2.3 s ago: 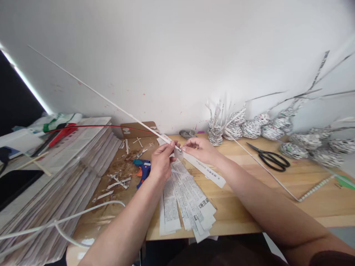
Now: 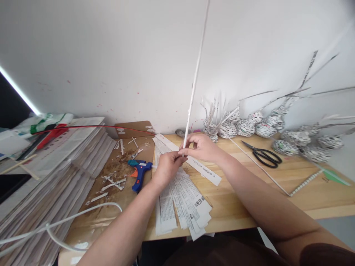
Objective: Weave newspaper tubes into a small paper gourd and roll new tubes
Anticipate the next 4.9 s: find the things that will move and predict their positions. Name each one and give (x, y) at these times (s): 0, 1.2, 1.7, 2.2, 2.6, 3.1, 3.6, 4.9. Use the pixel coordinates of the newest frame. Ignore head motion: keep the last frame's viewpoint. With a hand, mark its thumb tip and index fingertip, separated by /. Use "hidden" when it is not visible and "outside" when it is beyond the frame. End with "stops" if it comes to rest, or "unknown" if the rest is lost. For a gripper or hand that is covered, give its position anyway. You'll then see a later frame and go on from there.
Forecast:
long rolled newspaper tube: (196, 76) (261, 167) (257, 196) (188, 158) (249, 209) (244, 194) (237, 190) (218, 183)
crumpled gray rag: (181, 133) (181, 133) (181, 133) (181, 133) (181, 133) (189, 134) hidden (182, 136)
left hand: (185, 158)/(186, 160) (192, 157)/(188, 156) (184, 148)/(183, 148) (188, 152)/(187, 154) (173, 139)/(177, 139) (192, 135)/(191, 135) (192, 125)/(189, 134) (179, 144)/(179, 145)
right hand: (179, 152)/(182, 150) (202, 154)/(203, 162) (196, 177)/(193, 167) (187, 160)/(186, 159) (206, 164)/(207, 167) (216, 164)/(215, 169) (214, 165)/(216, 170) (186, 139)/(188, 138)

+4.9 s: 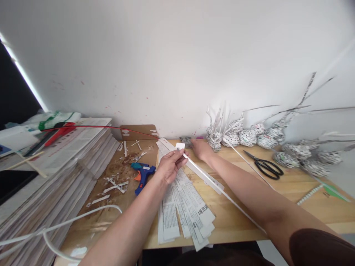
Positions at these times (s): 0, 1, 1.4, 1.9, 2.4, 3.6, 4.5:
long rolled newspaper tube: (223, 192) (233, 208) (228, 208) (228, 216) (225, 211) (219, 209) (227, 215)
left hand: (185, 150)/(184, 151) (177, 146)/(178, 148) (177, 146)/(177, 148) (176, 147)/(179, 148) (178, 148)/(179, 150) (183, 149)/(183, 152) (177, 145)/(179, 149)
right hand: (191, 145)/(192, 144) (207, 179)/(206, 188) (203, 179)/(202, 189) (200, 181)/(203, 189) (200, 180)/(202, 190) (184, 164)/(185, 170) (193, 179)/(198, 186)

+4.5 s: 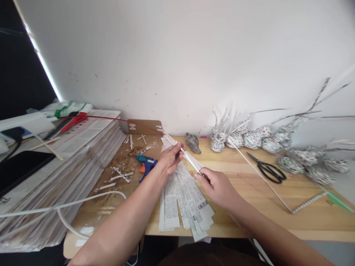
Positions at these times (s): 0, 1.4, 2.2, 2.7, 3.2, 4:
long rolled newspaper tube: (226, 211) (224, 204) (220, 204) (220, 200) (217, 200) (212, 196)
right hand: (196, 174)/(200, 182) (197, 170)/(197, 177) (196, 169)/(195, 179) (198, 166)/(195, 177) (196, 163)/(193, 176) (192, 169)/(192, 176)

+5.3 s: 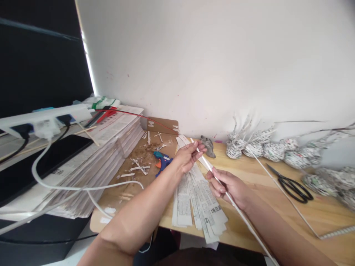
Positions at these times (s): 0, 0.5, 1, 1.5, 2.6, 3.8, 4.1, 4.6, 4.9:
long rolled newspaper tube: (234, 204) (229, 206) (232, 207) (227, 202) (232, 204) (230, 205) (233, 203) (230, 201) (229, 202)
right hand: (212, 168)/(207, 179) (210, 166)/(207, 178) (204, 164)/(203, 172) (204, 157)/(201, 168) (204, 156)/(203, 167) (201, 161)/(202, 166) (205, 156)/(201, 165) (204, 158)/(203, 167) (202, 158)/(202, 170)

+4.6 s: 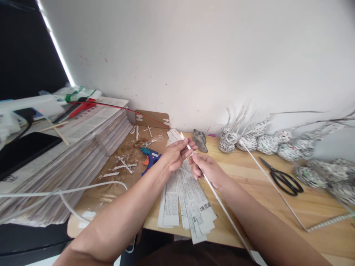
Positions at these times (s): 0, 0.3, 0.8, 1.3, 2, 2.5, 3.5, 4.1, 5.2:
long rolled newspaper tube: (219, 199) (218, 201) (219, 201) (220, 203) (199, 216) (190, 231) (161, 236) (155, 234) (147, 243)
blue hot glue gun: (151, 157) (151, 157) (151, 157) (151, 157) (151, 157) (151, 157) (150, 159) (154, 160) (160, 184)
left hand: (187, 140)/(190, 140) (189, 141)/(190, 141) (190, 142)/(192, 141) (190, 142)/(192, 141) (169, 162)/(171, 160) (166, 177)/(166, 178) (122, 190)/(118, 192) (117, 186)/(122, 184) (112, 188)/(122, 185)
right hand: (193, 154)/(192, 164) (191, 155)/(191, 167) (195, 152)/(193, 164) (194, 153)/(192, 164) (178, 177)/(175, 194) (159, 169)/(162, 173) (139, 167)/(153, 173) (142, 177)/(149, 171) (145, 203)/(158, 212)

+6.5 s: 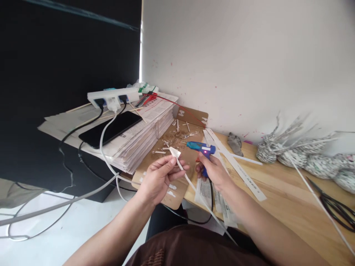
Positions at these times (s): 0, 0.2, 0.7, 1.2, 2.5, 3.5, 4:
long rolled newspaper tube: (204, 201) (202, 203) (206, 199) (227, 208) (223, 191) (246, 217) (239, 211)
blue hot glue gun: (204, 151) (193, 145) (183, 147) stops
left hand: (177, 160)/(178, 159) (174, 161)/(174, 159) (180, 158)/(180, 157) (196, 161)/(194, 160) (203, 167)/(201, 165) (206, 173)/(201, 156) (208, 168)/(203, 153)
right hand: (199, 152)/(199, 161) (188, 144)/(189, 155) (191, 157)/(191, 169) (206, 176)/(207, 183) (218, 183)/(217, 194) (226, 188)/(227, 201) (233, 196)/(225, 212)

